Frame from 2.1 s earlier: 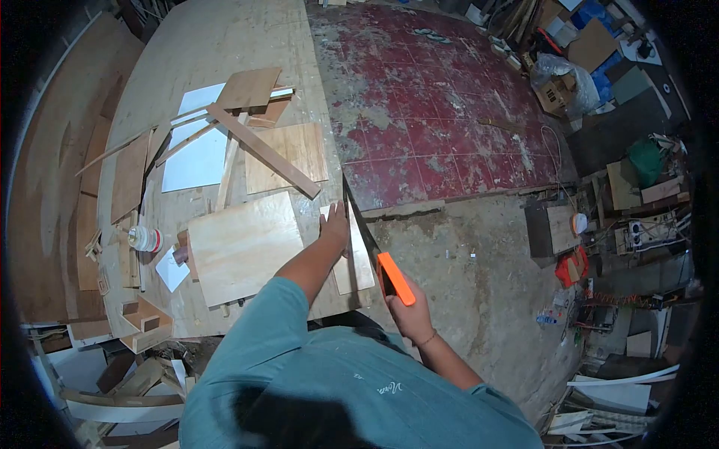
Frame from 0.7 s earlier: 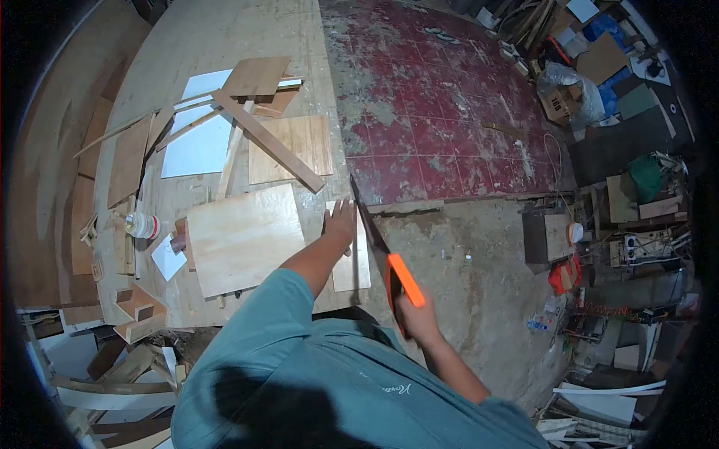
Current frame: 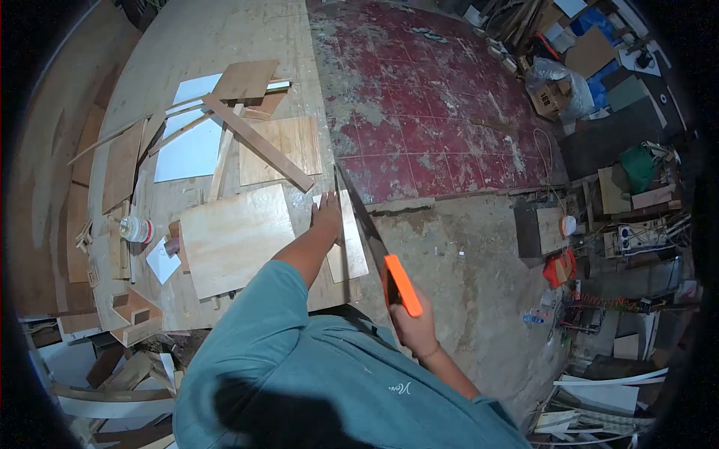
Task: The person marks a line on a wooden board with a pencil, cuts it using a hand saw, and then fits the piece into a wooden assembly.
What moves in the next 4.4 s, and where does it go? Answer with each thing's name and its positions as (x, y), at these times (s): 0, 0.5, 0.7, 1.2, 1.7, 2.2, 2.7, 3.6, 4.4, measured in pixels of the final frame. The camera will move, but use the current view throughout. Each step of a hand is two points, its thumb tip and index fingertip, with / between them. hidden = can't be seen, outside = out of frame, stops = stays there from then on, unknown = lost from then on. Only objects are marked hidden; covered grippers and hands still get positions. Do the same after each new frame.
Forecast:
hand saw with orange handle: (382, 254) (389, 259) (384, 257) (378, 264) (385, 277) (373, 254) (349, 191) (346, 194) (372, 262)
left hand: (339, 234)/(334, 194) (337, 260)/(333, 209) (334, 259)/(333, 209) (337, 252)/(336, 202) (336, 251)/(334, 201) (336, 251)/(335, 202) (336, 238)/(334, 202) (335, 241)/(336, 202) (336, 250)/(334, 201)
right hand: (395, 305)/(394, 279) (400, 308)/(398, 292) (397, 307)/(397, 287) (392, 315)/(392, 285) (396, 333)/(398, 302) (387, 302)/(385, 280) (352, 205)/(351, 204) (348, 209)/(350, 210) (386, 306)/(384, 291)

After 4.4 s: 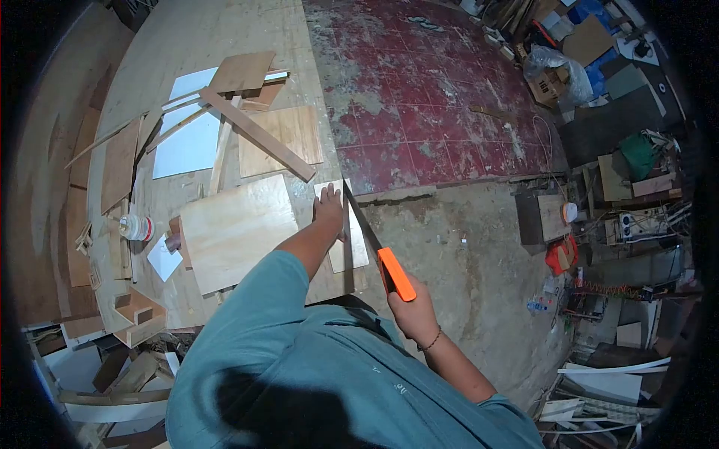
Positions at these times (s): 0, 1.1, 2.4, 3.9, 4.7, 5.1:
hand saw with orange handle: (379, 248) (384, 258) (382, 242) (355, 214) (381, 270) (391, 285)
left hand: (339, 239)/(336, 190) (342, 238)/(335, 188) (340, 243)/(339, 195) (345, 229)/(338, 195) (348, 259)/(344, 212) (346, 261)/(343, 211)
right hand: (394, 293)/(392, 278) (399, 300)/(394, 285) (397, 274)/(394, 270) (351, 230)/(351, 226) (390, 312)/(388, 287) (403, 328)/(400, 307)

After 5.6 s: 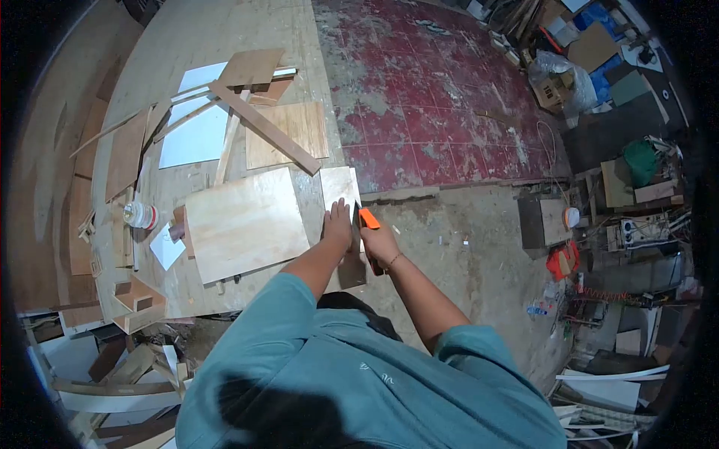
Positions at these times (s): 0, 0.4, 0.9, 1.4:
hand saw with orange handle: (364, 217) (392, 264) (367, 233) (367, 231)
left hand: (345, 232)/(345, 202) (349, 253)/(345, 204) (347, 242)/(347, 207) (349, 232)/(345, 206)
right hand: (366, 229)/(364, 231) (403, 288)/(398, 285) (365, 253)/(365, 245) (365, 255)/(366, 240)

